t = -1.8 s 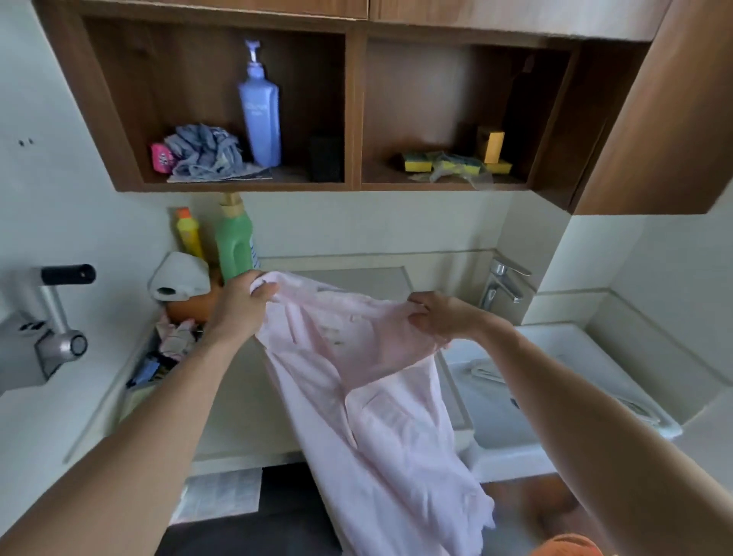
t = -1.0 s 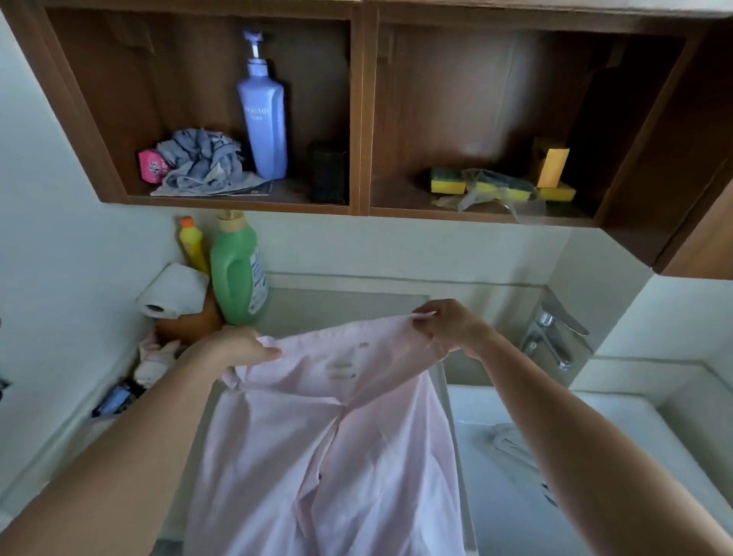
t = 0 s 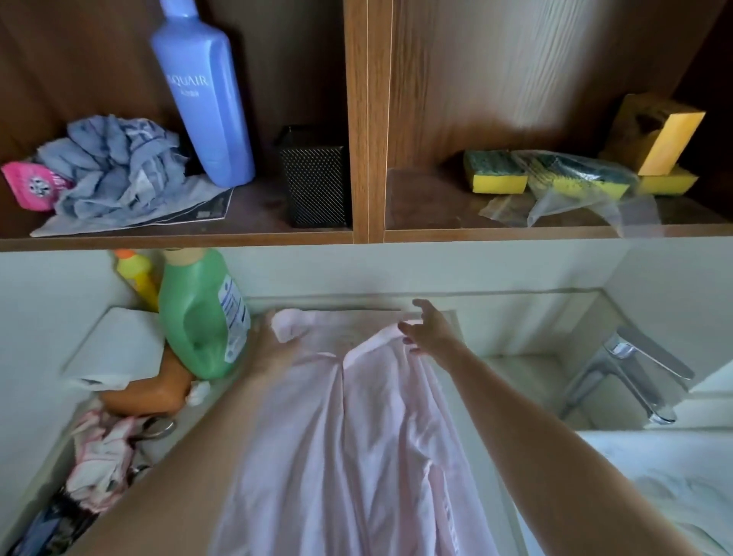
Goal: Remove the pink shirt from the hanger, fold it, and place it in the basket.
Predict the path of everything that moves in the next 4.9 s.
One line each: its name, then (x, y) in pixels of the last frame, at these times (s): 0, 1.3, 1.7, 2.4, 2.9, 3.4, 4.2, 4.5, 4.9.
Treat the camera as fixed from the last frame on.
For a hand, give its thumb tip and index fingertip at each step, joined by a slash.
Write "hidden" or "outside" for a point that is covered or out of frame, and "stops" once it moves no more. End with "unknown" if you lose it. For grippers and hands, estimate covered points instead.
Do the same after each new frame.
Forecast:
pink shirt: (349, 436) (373, 498) (354, 494) (361, 526) (353, 512) (322, 509) (343, 489) (343, 476) (337, 481)
left hand: (300, 337)/(285, 314) (345, 467)/(334, 416) (408, 462)/(398, 457) (409, 388)/(405, 426) (354, 347)/(353, 329) (218, 284)/(244, 298) (224, 388)/(235, 377) (241, 431)/(228, 416) (210, 392)/(208, 402)
right hand: (400, 324)/(412, 304) (532, 446)/(541, 450) (512, 403)/(506, 397) (478, 391)/(473, 363) (419, 349)/(401, 346) (425, 373)/(414, 358) (485, 383)/(475, 349) (477, 386)/(468, 372) (487, 363)/(474, 359)

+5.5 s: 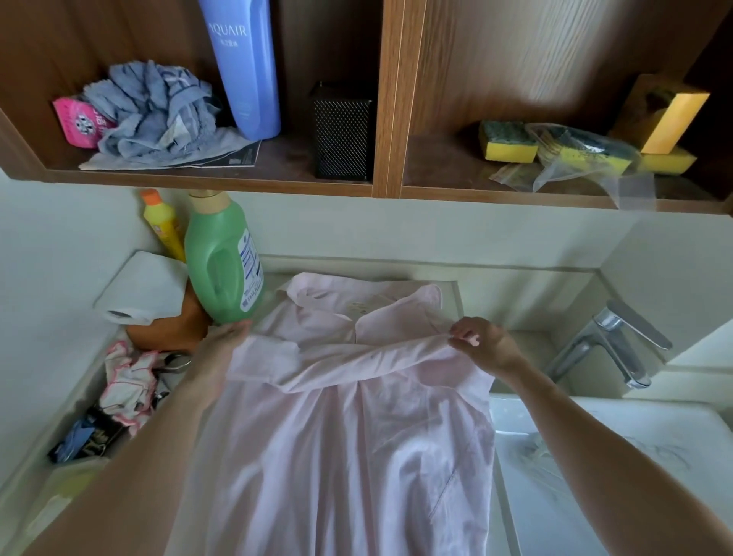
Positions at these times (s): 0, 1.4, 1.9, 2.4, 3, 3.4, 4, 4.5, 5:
pink shirt: (349, 418) (359, 417) (363, 400) (367, 398) (343, 423) (346, 416) (368, 410) (379, 404) (361, 411)
left hand: (253, 329)/(252, 319) (300, 354)/(299, 329) (321, 363)/(309, 337) (321, 357)/(301, 332) (189, 409)/(173, 419) (218, 325)/(213, 317) (304, 385)/(316, 357) (293, 370)/(297, 348) (250, 382)/(247, 357)
right hand: (452, 345)/(450, 338) (419, 350)/(416, 331) (414, 351)/(417, 324) (410, 335)/(417, 310) (395, 380)/(400, 348) (212, 417)/(214, 423) (402, 285)/(392, 308) (405, 298)/(387, 302) (432, 295)/(412, 296)

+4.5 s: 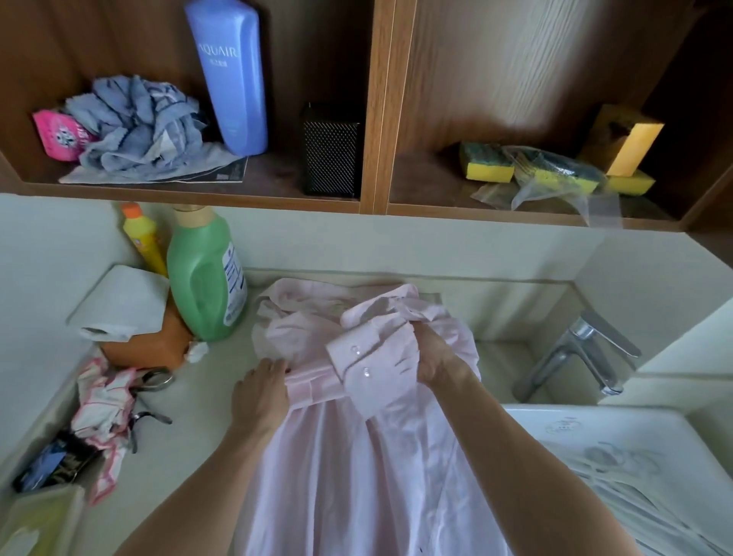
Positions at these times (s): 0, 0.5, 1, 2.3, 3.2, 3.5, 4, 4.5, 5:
pink shirt: (366, 418) (348, 425) (343, 423) (347, 419) (353, 409) (349, 399) (352, 385) (351, 380) (357, 415)
left hand: (279, 386)/(283, 363) (235, 400)/(230, 374) (196, 406)/(210, 375) (215, 394)/(254, 360) (304, 372)/(292, 343) (274, 302)/(276, 295) (285, 298)/(277, 283) (273, 275)/(277, 265) (269, 326)/(267, 322)
right hand: (391, 311)/(374, 316) (417, 308)/(398, 309) (414, 313)/(403, 303) (455, 306)/(453, 310) (424, 347)/(429, 334) (405, 287)/(408, 286) (395, 297)/(402, 285) (421, 268)/(405, 263) (427, 309)/(433, 302)

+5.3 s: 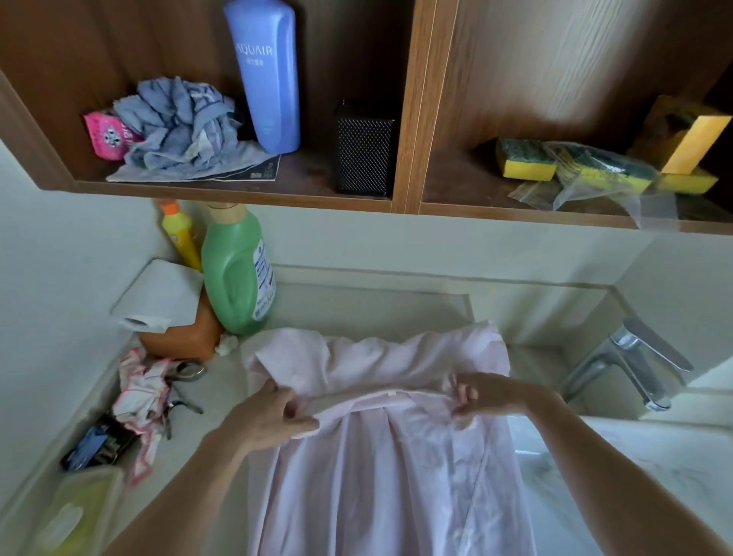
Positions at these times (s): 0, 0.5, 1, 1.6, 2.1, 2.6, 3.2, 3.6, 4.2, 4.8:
pink shirt: (384, 441) (383, 437) (382, 448) (383, 450) (385, 445) (386, 453) (386, 449) (384, 444) (380, 450) (385, 469)
left hand: (313, 416)/(288, 415) (292, 369)/(285, 360) (327, 435)/(329, 371) (298, 413)/(320, 405) (280, 361)/(254, 335) (288, 355)/(284, 343) (301, 378)/(305, 330) (285, 352)/(281, 341) (248, 340)/(258, 326) (255, 398)/(241, 395)
right hand: (451, 413)/(465, 408) (443, 346)/(457, 341) (421, 406)/(424, 365) (462, 385)/(427, 369) (468, 335)/(479, 335) (476, 338)/(478, 337) (445, 362)/(438, 331) (451, 346)/(457, 335) (494, 336)/(481, 320) (491, 385)/(505, 363)

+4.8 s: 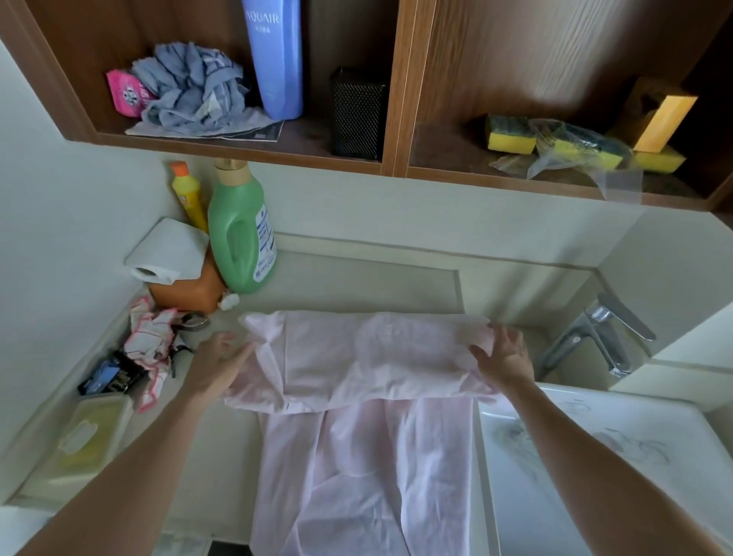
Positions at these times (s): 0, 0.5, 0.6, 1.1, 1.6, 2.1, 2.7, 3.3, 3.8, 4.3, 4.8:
pink shirt: (366, 413) (367, 402) (368, 400) (369, 401) (367, 396) (370, 394) (371, 355) (370, 359) (367, 360) (369, 364) (370, 323)
left hand: (253, 344)/(240, 342) (234, 362)/(238, 361) (225, 343)/(228, 330) (307, 360)/(290, 343) (307, 330)/(301, 314) (293, 325)/(281, 309) (243, 362)/(264, 363) (316, 332)/(302, 316) (287, 345)/(274, 326) (305, 347)/(303, 307) (266, 318)/(276, 310)
right hand: (469, 347)/(485, 329) (476, 341)/(481, 337) (458, 326)/(462, 315) (444, 352)/(454, 332) (443, 341)/(451, 320) (439, 341)/(441, 324) (482, 363)/(453, 343) (362, 344)/(359, 317) (439, 332)/(449, 317) (432, 339)/(428, 314) (460, 314)/(438, 297)

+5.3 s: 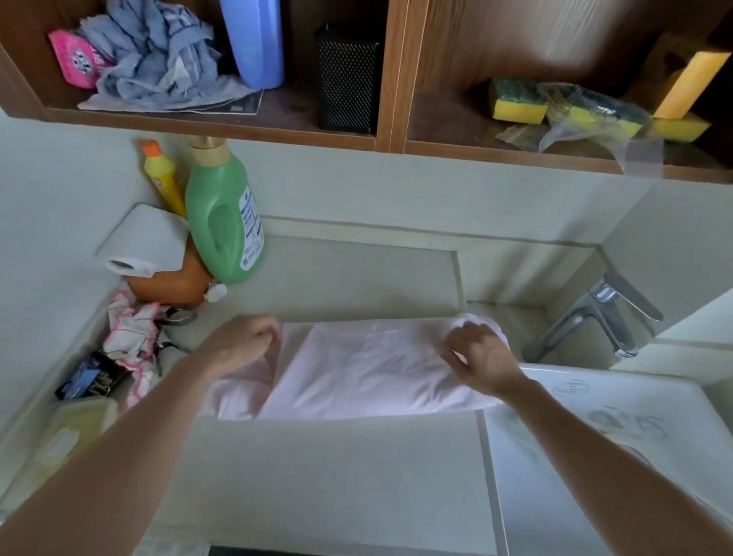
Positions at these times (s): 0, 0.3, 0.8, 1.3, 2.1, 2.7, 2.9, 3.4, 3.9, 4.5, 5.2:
pink shirt: (361, 369) (360, 371) (362, 374) (359, 375) (364, 376) (362, 418) (361, 416) (372, 417) (382, 373) (502, 399) outside
left hand: (265, 338)/(278, 342) (323, 356)/(312, 330) (266, 354)/(272, 346) (239, 336)/(245, 339) (271, 361)/(283, 359) (349, 374)/(331, 360) (354, 359)/(328, 330) (350, 389)/(359, 325) (360, 322)/(364, 309) (471, 359)/(460, 331) outside
right hand: (441, 343)/(444, 348) (387, 343)/(390, 319) (450, 336)/(465, 338) (465, 337)/(473, 342) (439, 352)/(439, 330) (414, 386)/(446, 349) (396, 382)/(431, 349) (399, 356)/(391, 339) (420, 332)/(439, 315) (555, 316)/(572, 297) outside

